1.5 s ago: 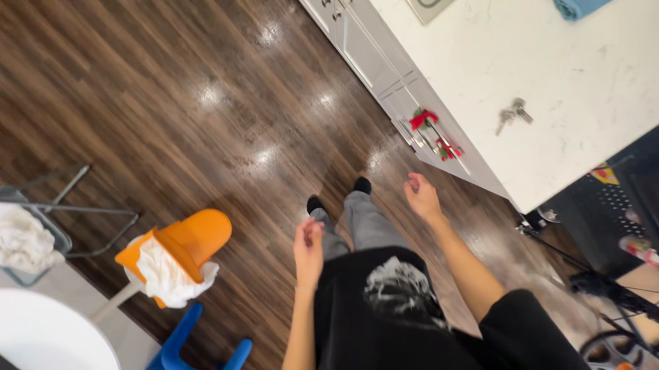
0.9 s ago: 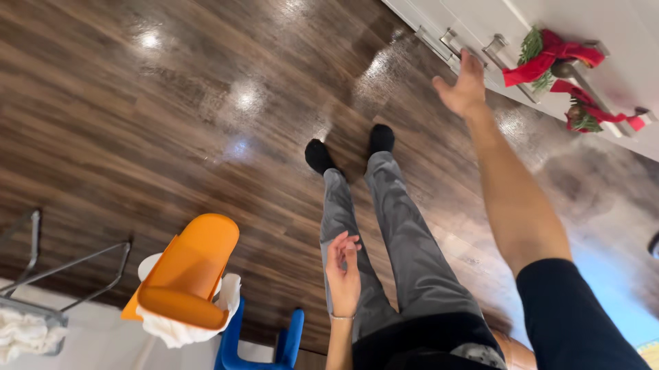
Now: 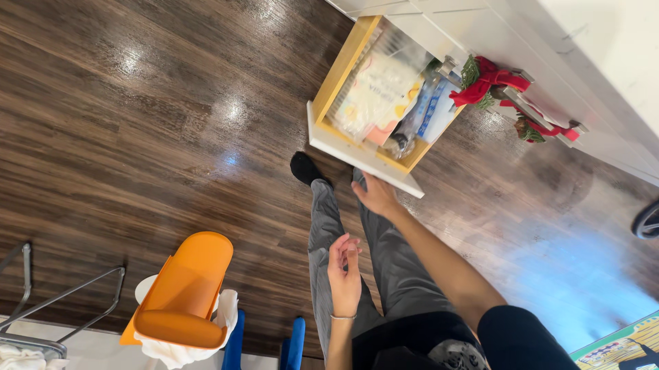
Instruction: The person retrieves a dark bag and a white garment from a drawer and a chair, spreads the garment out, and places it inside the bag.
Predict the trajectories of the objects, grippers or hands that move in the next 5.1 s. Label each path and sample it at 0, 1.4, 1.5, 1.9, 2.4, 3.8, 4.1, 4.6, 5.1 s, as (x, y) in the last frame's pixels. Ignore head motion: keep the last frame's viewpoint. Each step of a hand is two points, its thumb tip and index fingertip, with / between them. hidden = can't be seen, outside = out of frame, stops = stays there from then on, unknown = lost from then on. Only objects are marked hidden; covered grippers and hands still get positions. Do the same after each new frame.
white lower drawer with plain handle: (376, 103) (430, 123) (430, 123) (430, 123) (430, 123) hidden hidden hidden hidden
white divided drawer with red bows: (530, 95) (530, 95) (530, 95) (521, 136) (486, 218) outside stops
roll of black bags: hidden hidden hidden hidden (585, 187) outside outside outside outside
left hand: (352, 247)/(350, 236) (340, 267)/(338, 253) (340, 274)/(338, 259) (330, 304)/(327, 284) (330, 334)/(325, 309) outside outside outside unknown
right hand: (354, 183)/(364, 162) (494, 156)/(530, 135) (504, 126)/(550, 97) (443, 184)/(473, 164) (378, 318)/(400, 272) outside outside unknown

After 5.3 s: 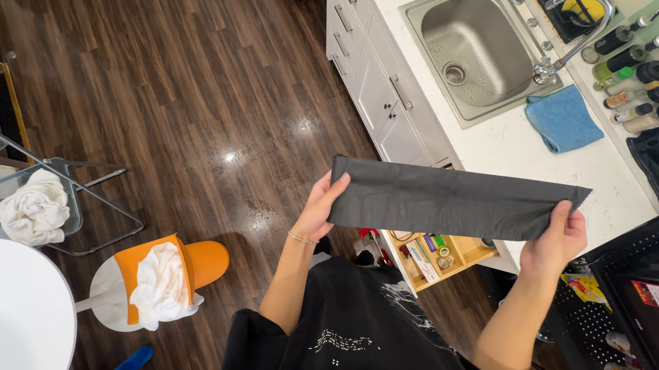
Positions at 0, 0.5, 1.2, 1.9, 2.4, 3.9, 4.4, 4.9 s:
white divided drawer with red bows: (438, 254) (438, 254) (438, 254) (438, 254) (438, 254) (438, 254) (424, 228) (434, 222)
roll of black bags: (339, 187) (347, 185) (380, 196) (385, 188) (397, 199) (403, 217) (458, 238) hidden
black plastic bag: (453, 201) (460, 210) (416, 213) (426, 207) (419, 225) (399, 275) (441, 274) (476, 289)
left hand: (346, 177)/(356, 168) (362, 183)/(360, 170) (399, 203)/(401, 184) (395, 184)/(402, 181) (411, 198)/(415, 194) (384, 206)/(386, 208) (381, 234)/(377, 239) (410, 224)/(414, 230)
right hand: (566, 202)/(559, 203) (622, 204)/(606, 201) (431, 196)/(434, 193) (458, 195)/(458, 183) (426, 202)/(422, 195) (416, 234)/(407, 241) (458, 242)/(464, 251) (526, 276)/(511, 272)

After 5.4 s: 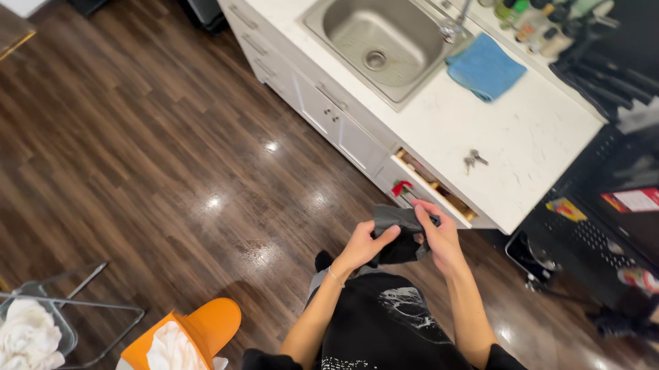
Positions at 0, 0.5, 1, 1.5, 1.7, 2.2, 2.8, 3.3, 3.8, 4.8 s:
black plastic bag: (399, 234) (301, 233) (299, 185) (306, 142) (275, 143) (175, 185) (104, 227) (61, 241) (57, 277) (51, 281)
left hand: (387, 228)/(394, 227) (243, 220)/(253, 217) (250, 189)/(236, 204) (306, 147)/(296, 142) (278, 150)/(271, 149) (172, 191)/(172, 192) (105, 229)/(107, 227) (67, 246)/(76, 241) (47, 286)/(53, 281) (47, 292)/(60, 287)
right hand: (419, 208)/(412, 203) (350, 215)/(344, 215) (361, 154)/(353, 160) (309, 138)/(304, 139) (273, 135)/(268, 133) (171, 168)/(182, 167) (108, 216)/(114, 211) (63, 231)/(63, 230) (59, 264)/(57, 259) (73, 281)/(65, 265)

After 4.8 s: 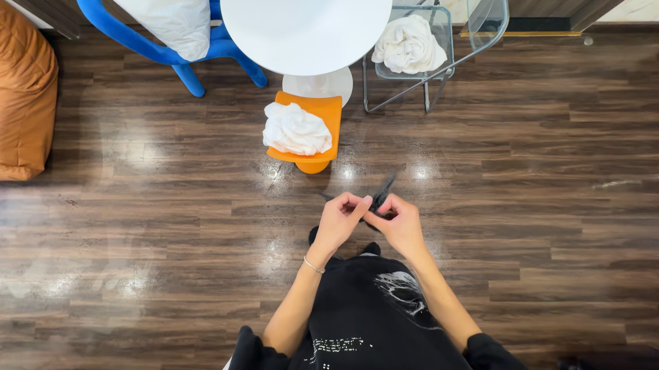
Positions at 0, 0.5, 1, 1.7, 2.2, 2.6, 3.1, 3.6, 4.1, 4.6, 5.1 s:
black plastic bag: (379, 202) (375, 213) (368, 203) (352, 203) (367, 214) (362, 193) (361, 229) (361, 214) (359, 205) (316, 219) (266, 208)
left hand: (369, 201)/(368, 205) (367, 212)/(366, 213) (360, 210)/(360, 207) (320, 196)/(320, 197) (327, 205)/(315, 186) (276, 203)/(270, 192) (341, 208)/(345, 188) (299, 181)/(297, 169) (313, 197)/(315, 186) (282, 222)/(274, 217) (251, 213)/(252, 211)
right hand: (366, 213)/(385, 216) (372, 221)/(374, 221) (382, 207)/(380, 205) (402, 204)/(415, 185) (417, 193)/(412, 188) (459, 208)/(463, 194) (370, 211)/(372, 204) (423, 191)/(409, 181) (385, 226)/(388, 222) (353, 198)/(357, 193) (329, 168)/(339, 150)

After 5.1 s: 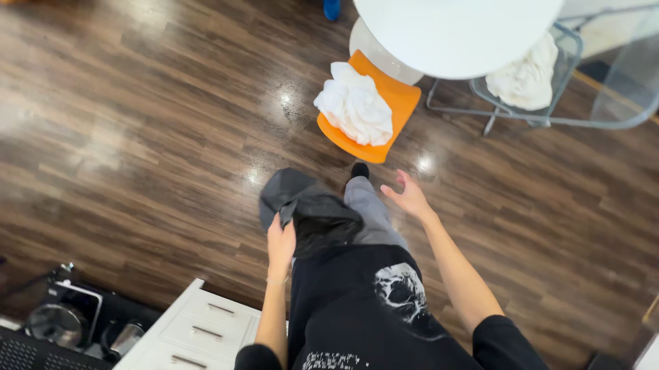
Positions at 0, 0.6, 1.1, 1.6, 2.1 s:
black plastic bag: (307, 214) (289, 202) (295, 151) (280, 154) (267, 182)
white garment: (354, 104) (350, 96) (349, 99) (327, 135) (271, 141)
left hand: (290, 215)/(289, 208) (273, 234)/(267, 236) (299, 174)/(297, 173) (314, 159)/(316, 165) (218, 155)/(205, 145)
right hand: (382, 189)/(399, 169) (357, 120)/(372, 104) (383, 149)/(377, 146) (350, 199)/(351, 195) (342, 185)/(339, 170)

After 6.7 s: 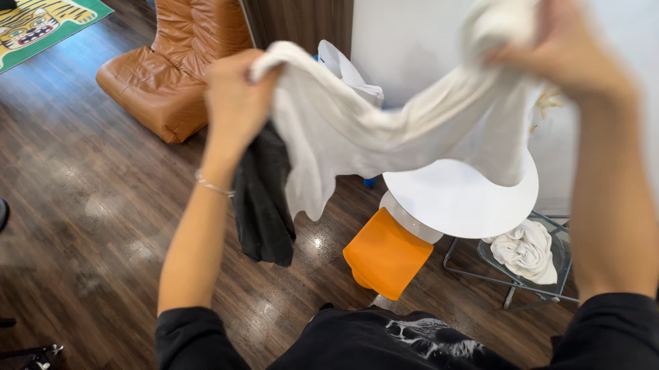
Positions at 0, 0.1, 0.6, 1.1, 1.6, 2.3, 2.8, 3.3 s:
black plastic bag: (263, 200) (281, 204) (297, 219) (298, 207) (249, 168) (264, 209) (297, 241) (314, 258)
white garment: (396, 128) (375, 140) (403, 123) (434, 123) (428, 114) (389, 164) (373, 182) (425, 163)
left hand: (278, 62)/(276, 70) (333, 68)/(329, 66) (346, 106)/(324, 115) (314, 128)/(307, 126) (247, 91)/(235, 88) (307, 80)/(304, 71) (339, 203)/(342, 186) (342, 185)/(334, 165)
right hand: (456, 83)/outside (388, 141)/(408, 43) (457, 24)/(447, 31) outside outside (469, 122)/(466, 94) (390, 141)/(385, 130) (454, 108)/(435, 104)

